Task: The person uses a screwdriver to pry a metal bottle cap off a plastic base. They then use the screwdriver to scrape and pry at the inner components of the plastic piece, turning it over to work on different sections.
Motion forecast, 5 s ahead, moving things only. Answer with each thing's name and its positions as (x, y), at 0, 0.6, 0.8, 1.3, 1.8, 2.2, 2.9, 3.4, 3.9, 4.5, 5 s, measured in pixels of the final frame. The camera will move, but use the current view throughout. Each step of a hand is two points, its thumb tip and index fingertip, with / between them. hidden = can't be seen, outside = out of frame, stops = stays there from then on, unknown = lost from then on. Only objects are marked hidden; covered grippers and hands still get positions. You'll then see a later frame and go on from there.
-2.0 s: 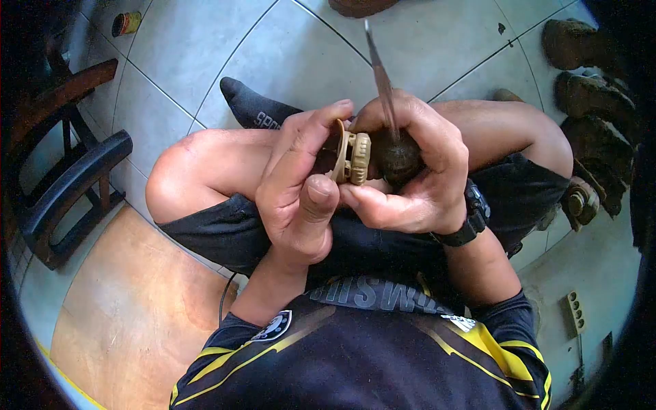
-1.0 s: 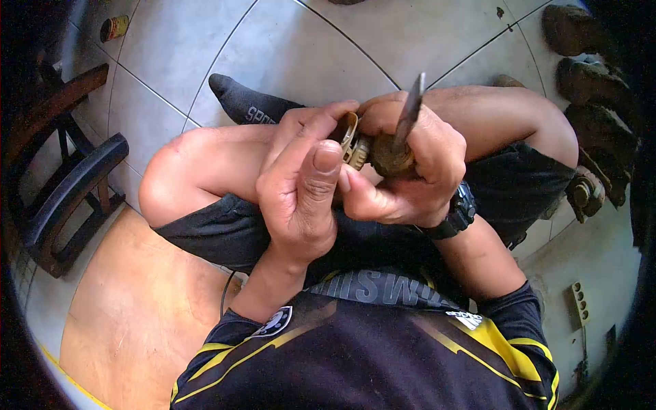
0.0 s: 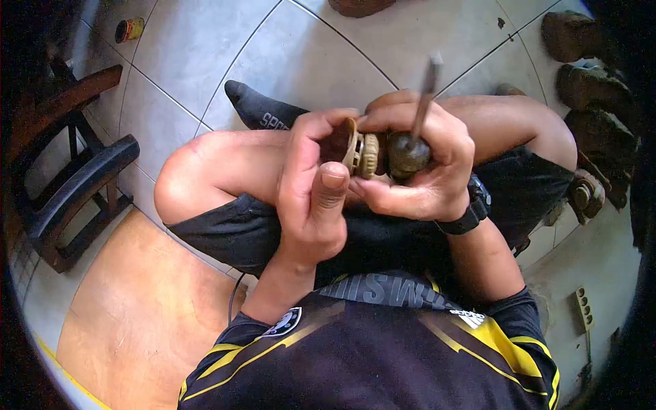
flathead screwdriver with yellow-black handle: (413, 140) (423, 141) (427, 146) (418, 148) (412, 174) (406, 157) (400, 179) (391, 177) (404, 171) (395, 174) (403, 193)
tan plastic disc with ridged cap: (362, 153) (380, 155) (382, 157) (378, 162) (377, 182) (366, 166) (362, 182) (365, 184) (370, 185) (366, 189) (367, 207)
left hand: (331, 163)/(349, 116) (375, 184)/(358, 122) (381, 185)/(362, 125) (379, 187)/(358, 132) (354, 179)/(353, 153) (337, 161)/(347, 142) (335, 165)/(350, 149) (342, 148)/(356, 153) (345, 139)/(367, 167) (340, 161)/(362, 180) (351, 160)/(373, 171)
right hand: (361, 179)/(374, 120) (382, 186)/(386, 128) (383, 183)/(390, 132) (379, 185)/(384, 141) (374, 200)/(384, 164) (360, 190)/(381, 152) (375, 208)/(377, 164) (366, 200)/(374, 163) (369, 208)/(387, 163) (363, 203)/(377, 167) (371, 220)/(381, 180)

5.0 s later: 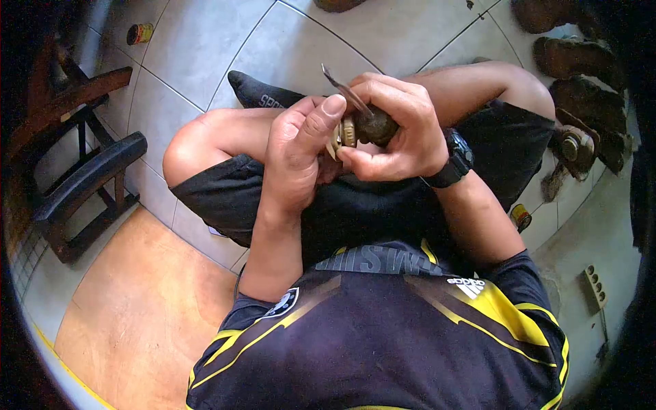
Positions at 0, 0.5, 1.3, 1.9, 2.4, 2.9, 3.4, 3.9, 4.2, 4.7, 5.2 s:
flathead screwdriver with yellow-black handle: (372, 119) (390, 85) (399, 81) (377, 81) (374, 71) (367, 81) (355, 76) (347, 79) (357, 78) (365, 79) (367, 73)
tan plastic disc with ridged cap: (342, 134) (364, 127) (391, 132) (370, 114) (362, 101) (355, 113) (338, 106) (335, 113) (337, 112) (342, 110) (340, 107)
left hand: (322, 89)/(347, 108) (386, 176)/(328, 78) (424, 181)/(375, 60) (416, 158)/(357, 48) (408, 153)/(346, 51) (389, 156)/(346, 63) (379, 150)/(328, 60) (369, 155)/(315, 76) (376, 157)/(315, 76) (387, 150)/(319, 75) (391, 137)/(330, 57)
right hand: (348, 147)/(351, 109) (391, 115)/(341, 95) (418, 101)/(358, 97) (380, 95)/(338, 98) (377, 85)/(342, 87) (363, 97)/(333, 98) (353, 89)/(330, 93) (341, 85)/(321, 99) (349, 87)/(329, 100) (353, 89)/(335, 102) (370, 94)/(342, 95)

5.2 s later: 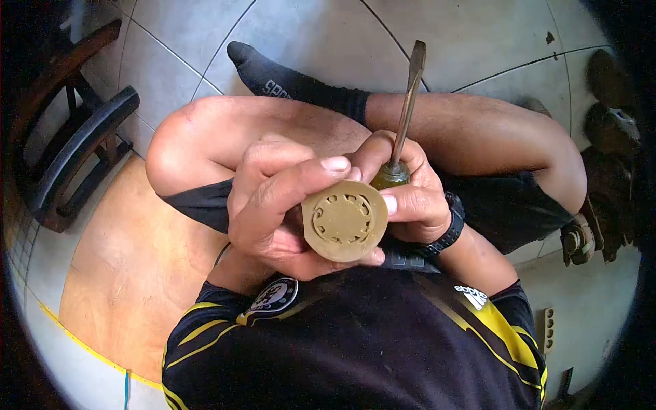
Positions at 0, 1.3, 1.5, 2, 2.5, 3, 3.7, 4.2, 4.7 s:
flathead screwdriver with yellow-black handle: (394, 166) (394, 292) (382, 300) (361, 306) (361, 298) (349, 286) (361, 286) (388, 310) (366, 300)
tan plastic disc with ridged cap: (344, 220) (347, 300) (338, 302) (307, 263) (285, 266) (284, 281) (295, 294) (297, 295) (319, 293)
left hand: (390, 252)/(347, 163) (349, 330)/(331, 259) (335, 338)/(327, 251) (255, 251)/(319, 227) (250, 233)/(294, 256) (250, 257)/(308, 268) (251, 292)/(331, 271) (243, 286)/(331, 282) (253, 299)/(360, 273)
right hand: (385, 208)/(353, 189) (348, 305)/(355, 287) (336, 303)/(347, 294) (343, 311)/(353, 287) (375, 310)/(353, 302) (366, 303)/(342, 291) (375, 301)/(353, 295) (358, 304)/(363, 285) (334, 292)/(334, 289)

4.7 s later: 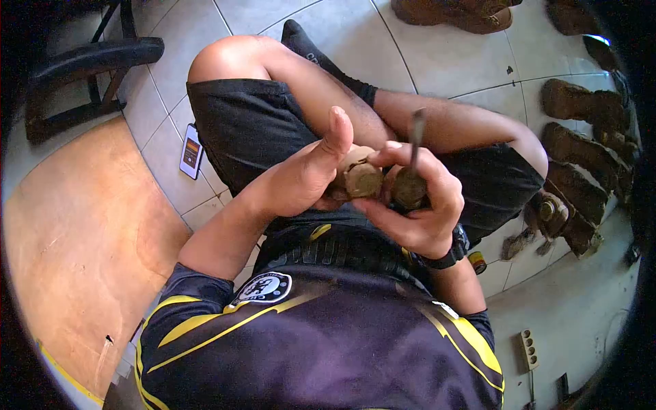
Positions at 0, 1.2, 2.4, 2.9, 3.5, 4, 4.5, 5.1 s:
flathead screwdriver with yellow-black handle: (410, 178) (388, 201) (383, 204) (396, 204) (477, 116) (428, 78) (402, 202) (398, 206)
tan plastic disc with ridged cap: (360, 174) (328, 156) (344, 180) (366, 204) (343, 199) (291, 185) (356, 192) (367, 208)
left hand: (325, 107)/(388, 181) (299, 122)/(366, 134) (348, 160)/(385, 191) (376, 181)/(384, 208) (358, 170)/(357, 212) (299, 158)/(307, 200) (361, 162)/(373, 212) (378, 187)/(380, 216)
right hand: (362, 200)/(388, 145) (390, 228)/(387, 186) (383, 214)/(407, 210) (411, 210)/(429, 199) (392, 197)/(399, 182) (340, 178)/(348, 174) (419, 215)/(433, 195) (419, 217)/(430, 201)

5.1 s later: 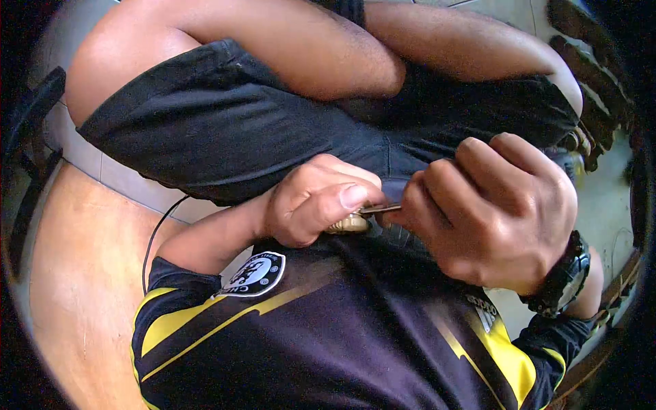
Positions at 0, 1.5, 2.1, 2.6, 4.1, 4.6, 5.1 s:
flathead screwdriver with yellow-black handle: (395, 207) hidden (397, 177) (354, 183) hidden hidden (408, 258)
tan plastic disc with ridged cap: (348, 220) (425, 227) (335, 194) (311, 208) (235, 390) (262, 326) (370, 305)
left hand: (357, 193)/(370, 214) (435, 217)/(422, 224) (386, 204)/(342, 97) (381, 209)/(314, 112) (302, 215)/(56, 343) (345, 204)/(228, 237) (428, 262)/(386, 261)
right hand: (428, 215)/(446, 199) (475, 199)/(485, 182) (408, 191)/(397, 161) (380, 203)/(341, 160) (373, 300)/(294, 282) (383, 277)/(319, 263) (437, 265)/(382, 255)

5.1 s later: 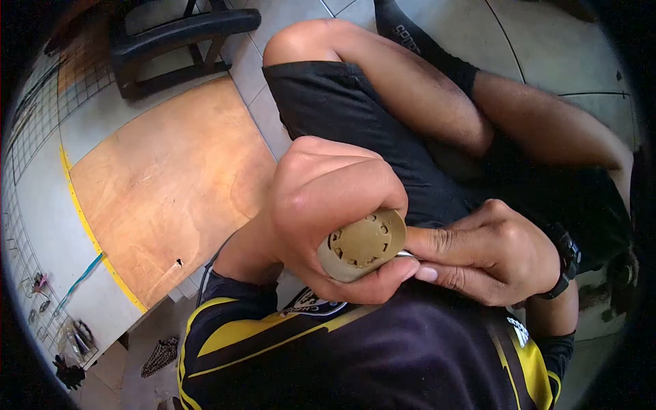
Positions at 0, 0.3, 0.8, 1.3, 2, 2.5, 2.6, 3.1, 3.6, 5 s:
flathead screwdriver with yellow-black handle: (404, 253) (414, 259) (430, 252) (415, 237) (382, 200) (331, 189) (333, 186) (342, 213) (348, 223) hidden
tan plastic disc with ridged cap: (362, 244) (371, 253) (388, 249) (363, 225) (334, 194) (271, 175) (275, 170) (285, 181) (299, 193) (320, 212)
left hand: (411, 257)/(386, 219) (400, 271)/(394, 242) (404, 272)/(410, 243) (412, 285)/(401, 193) (391, 232)/(363, 156) (345, 221)/(278, 112) (346, 225)/(282, 114) (351, 247)/(324, 132) (368, 242)/(337, 153) (395, 239)/(362, 166)
right hand: (419, 279)/(390, 235) (429, 283)/(399, 244) (447, 273)/(414, 242) (426, 259)/(394, 221) (390, 224)/(357, 189) (336, 213)/(309, 177) (336, 217)/(309, 177) (339, 261)/(326, 189) (354, 252)/(333, 199) (377, 269)/(349, 225)

